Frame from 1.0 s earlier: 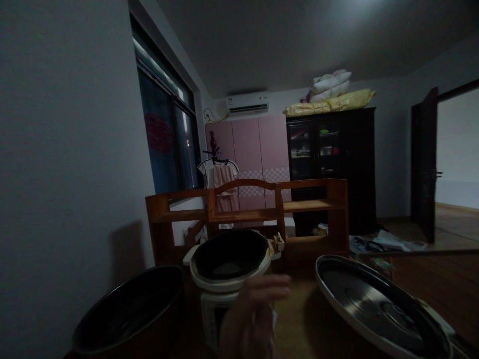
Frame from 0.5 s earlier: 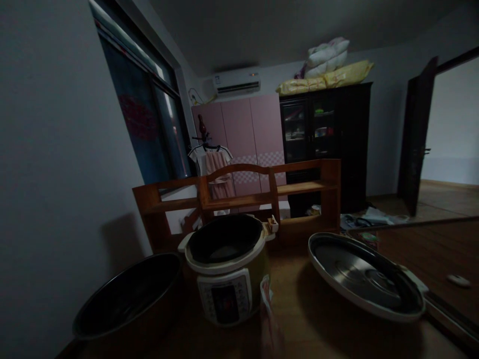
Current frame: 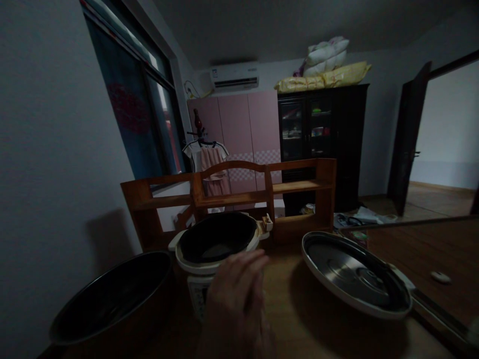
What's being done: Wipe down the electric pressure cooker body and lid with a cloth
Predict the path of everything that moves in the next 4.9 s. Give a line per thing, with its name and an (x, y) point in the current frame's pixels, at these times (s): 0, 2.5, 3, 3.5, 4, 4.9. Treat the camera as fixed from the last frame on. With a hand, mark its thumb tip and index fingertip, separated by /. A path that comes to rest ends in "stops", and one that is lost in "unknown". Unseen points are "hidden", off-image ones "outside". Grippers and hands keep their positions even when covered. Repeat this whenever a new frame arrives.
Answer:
white wiping cloth: (263, 311) hidden (252, 297) (253, 299) (253, 300) (218, 286)
left hand: (252, 281)/(260, 263) (196, 259)/(199, 260) (177, 271)/(180, 254) (164, 261)/(181, 247) (168, 247)/(187, 238) (192, 255)/(206, 255)

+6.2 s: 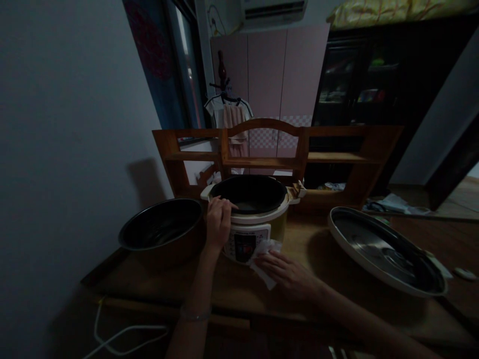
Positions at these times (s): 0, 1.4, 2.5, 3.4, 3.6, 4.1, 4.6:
white wiping cloth: (265, 261) (263, 260) (236, 252) (253, 267) (258, 267) (285, 254) (285, 224)
right hand: (279, 278)/(259, 264) (278, 282)/(261, 257) (238, 274)/(224, 254) (266, 287)/(246, 274) (274, 288)/(254, 274) (298, 275)/(283, 252) (288, 241)/(284, 219)

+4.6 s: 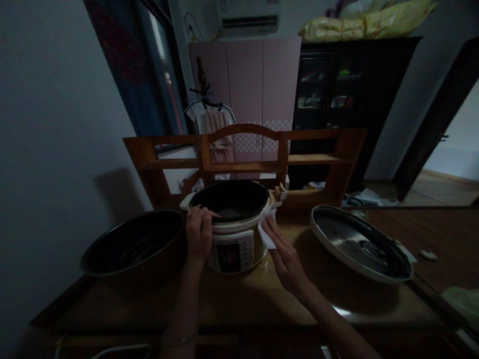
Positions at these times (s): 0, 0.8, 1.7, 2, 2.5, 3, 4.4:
white wiping cloth: (267, 228) (276, 234) (268, 254) (270, 231) (267, 251) hidden (264, 249)
right hand: (272, 245)/(267, 223) (279, 250)/(277, 230) (271, 263)/(267, 244) (271, 248)/(269, 225) (267, 260)/(261, 250) unknown

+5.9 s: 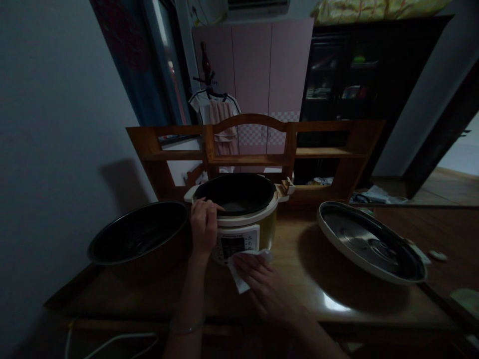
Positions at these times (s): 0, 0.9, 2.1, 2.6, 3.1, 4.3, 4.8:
white wiping cloth: (246, 267) (297, 231) (269, 254) (271, 244) (270, 250) (271, 246) (270, 249)
right hand: (254, 290)/(235, 265) (301, 243)/(297, 226) (271, 264)/(270, 245) (273, 259)/(271, 238) (272, 265)/(270, 243) (274, 259)/(273, 238) (273, 264)/(270, 244)

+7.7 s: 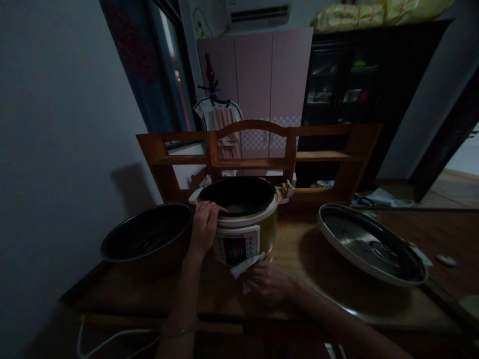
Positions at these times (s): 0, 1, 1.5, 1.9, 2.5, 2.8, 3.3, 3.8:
white wiping cloth: (247, 268) (253, 239) (254, 253) (254, 256) (251, 265) (249, 268) (261, 248) (230, 252)
right hand: (252, 292)/(245, 285) (254, 263)/(242, 240) (258, 277)/(246, 254) (259, 282)/(246, 256) (257, 292)/(247, 262) (253, 295)/(245, 265) (260, 276)/(254, 251) (228, 274)/(211, 254)

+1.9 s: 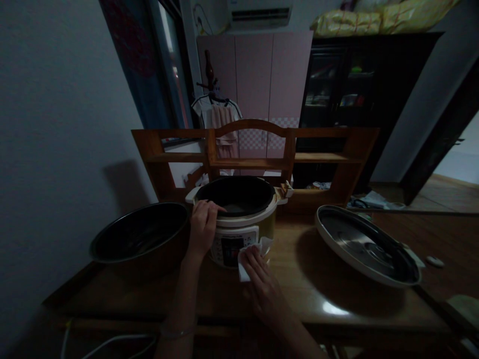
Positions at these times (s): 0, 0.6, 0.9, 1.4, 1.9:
white wiping cloth: (252, 257) (249, 266) (247, 270) (260, 249) (228, 253)
right hand: (257, 283)/(244, 257) (255, 294)/(245, 264) (251, 297)/(243, 267) (259, 278)/(253, 252) (225, 276)/(208, 255)

